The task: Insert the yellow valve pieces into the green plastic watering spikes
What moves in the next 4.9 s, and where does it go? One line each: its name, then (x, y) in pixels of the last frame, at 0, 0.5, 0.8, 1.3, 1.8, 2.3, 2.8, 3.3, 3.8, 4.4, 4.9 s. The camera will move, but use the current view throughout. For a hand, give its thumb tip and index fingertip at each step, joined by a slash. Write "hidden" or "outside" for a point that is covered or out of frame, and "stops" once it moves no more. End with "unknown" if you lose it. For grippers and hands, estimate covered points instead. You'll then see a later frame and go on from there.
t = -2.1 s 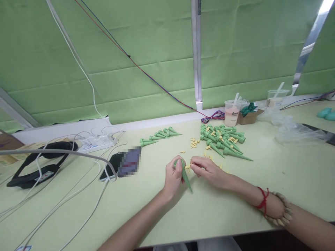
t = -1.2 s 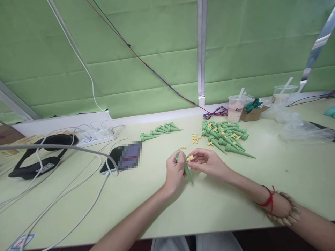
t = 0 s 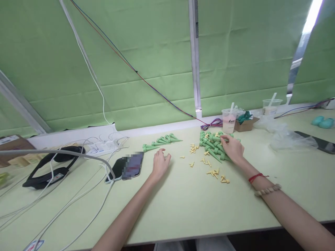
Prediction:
green plastic watering spike: (150, 149) (153, 148) (170, 154) (186, 160) (181, 154) (178, 156) (179, 159) (180, 162) (181, 165) (182, 163) (177, 162)
yellow valve piece: hidden hidden hidden hidden (204, 165) (201, 164) (199, 157) (193, 157) (192, 163) (189, 163) (190, 160)
left hand: (168, 155)/(165, 151) (153, 149)/(151, 146) (166, 155)/(168, 154) (190, 165)/(188, 163) (186, 159)/(185, 158) (186, 160)/(181, 159) (186, 160)/(183, 150) (186, 161)/(185, 153) (188, 166)/(188, 156) (187, 164)/(186, 155) (184, 159)/(186, 154)
right hand: (222, 139)/(221, 138) (216, 141)/(215, 137) (209, 148)/(206, 148) (218, 175)/(216, 167) (205, 169)/(205, 166) (203, 165)/(203, 164) (200, 158)/(199, 158) (195, 157)/(193, 155) (195, 162)/(192, 162) stops

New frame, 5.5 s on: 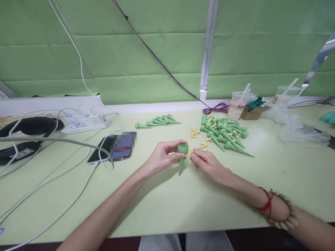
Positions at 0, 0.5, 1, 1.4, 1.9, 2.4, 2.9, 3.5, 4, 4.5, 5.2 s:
green plastic watering spike: (182, 158) (187, 159) (188, 162) (187, 158) (190, 162) (187, 158) (190, 161) (190, 160) (188, 161) (184, 150) (184, 153)
yellow valve piece: (190, 153) (194, 150) (193, 151) (193, 150) (195, 153) (194, 156) (194, 150) (195, 151) (193, 151) (199, 141) (208, 139)
left hand: (188, 155)/(190, 144) (188, 150)/(190, 144) (191, 156)/(190, 145) (191, 154)/(189, 141) (192, 155)/(192, 144) (192, 158)/(191, 145) (192, 153)/(191, 142) (192, 152)/(190, 142) (191, 154)/(189, 143) (186, 146)/(182, 136) (185, 145)/(183, 140)
right hand: (192, 154)/(198, 165) (196, 151)/(197, 154) (195, 151)/(203, 161) (194, 146)/(201, 159) (198, 154)/(200, 160) (193, 151)/(202, 163) (197, 152)/(197, 157) (195, 145)/(198, 161) (194, 150)/(197, 158) (202, 136)/(196, 144) (209, 134)/(209, 140)

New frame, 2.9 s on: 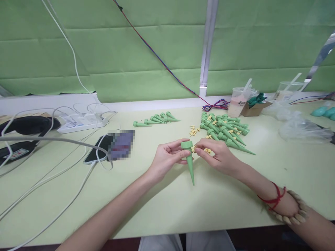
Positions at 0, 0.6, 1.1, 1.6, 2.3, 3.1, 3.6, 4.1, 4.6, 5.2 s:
green plastic watering spike: (189, 160) (189, 159) (188, 160) (183, 148) (183, 152) (186, 156) (184, 155) (183, 154) stops
yellow valve piece: (194, 149) (194, 149) (192, 150) (198, 139) (208, 137) hidden hidden hidden hidden hidden
yellow valve piece: hidden hidden hidden hidden hidden (201, 146) (197, 134) (198, 136) (196, 141) (191, 144)
left hand: (192, 152)/(191, 140) (191, 151)/(190, 140) (191, 153)/(188, 141) (185, 144)/(181, 134) (184, 144)/(182, 138) (186, 146)/(187, 144) (184, 144)/(187, 146) (183, 144)/(187, 140) (184, 144)/(186, 137) (185, 145)/(183, 134)
right hand: (196, 150)/(197, 156) (194, 144)/(198, 160) (194, 149)/(196, 157) (202, 134)/(196, 142) (209, 132)/(209, 138) (201, 146)/(203, 148) (198, 140)/(195, 135) (199, 138)/(196, 133) (198, 142)/(195, 136) (193, 149)/(192, 143)

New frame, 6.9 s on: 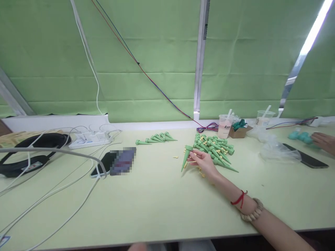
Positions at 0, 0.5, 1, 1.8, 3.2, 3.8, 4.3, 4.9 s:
green plastic watering spike: (186, 157) (186, 157) (184, 157) (180, 161) (180, 165) (179, 162) stops
yellow valve piece: (192, 162) (192, 161) (189, 163) (185, 160) (186, 161) (185, 159) (187, 161) (184, 162)
right hand: (190, 152)/(190, 151) (189, 152)/(189, 152) (187, 154)/(186, 153) (186, 158)/(186, 159) (189, 160)/(189, 165) (187, 160)/(190, 168) (187, 162)/(194, 170) (186, 158)/(186, 168)

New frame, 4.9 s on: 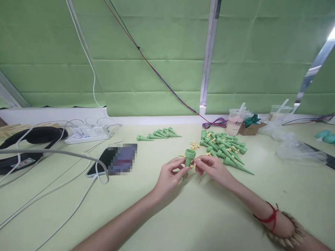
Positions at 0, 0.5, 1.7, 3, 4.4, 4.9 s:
green plastic watering spike: (144, 139) (144, 139) (142, 137) (182, 166) (189, 172) (188, 172)
yellow valve piece: hidden hidden hidden hidden (196, 161) (190, 165)
left hand: (191, 167)/(195, 164) (193, 169)/(197, 165) (147, 143)/(150, 139) (187, 172)/(185, 157) (186, 164)/(189, 161) (190, 169)/(185, 154)
right hand: (196, 159)/(196, 170) (191, 168)/(189, 164) (218, 142)/(219, 135) unknown

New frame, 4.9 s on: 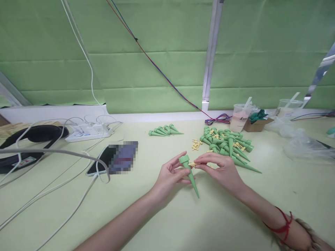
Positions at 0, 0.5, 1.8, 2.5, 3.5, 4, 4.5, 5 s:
yellow valve piece: (193, 165) (196, 171) (195, 165) (195, 165) (196, 169) (192, 161) (196, 169) (196, 169)
left hand: (192, 169)/(187, 152) (196, 177)/(188, 153) (191, 168)/(189, 154) (190, 167)/(190, 153) (194, 176)/(191, 160) (189, 164)/(189, 156) (196, 177)/(191, 160) (191, 180)/(192, 162)
right hand: (197, 165)/(195, 164) (196, 166)/(194, 164) (200, 166)/(201, 168) (200, 166)/(202, 169) (199, 171)/(203, 177) (197, 167)/(191, 160) (200, 172)/(199, 178) (194, 173)/(201, 186)

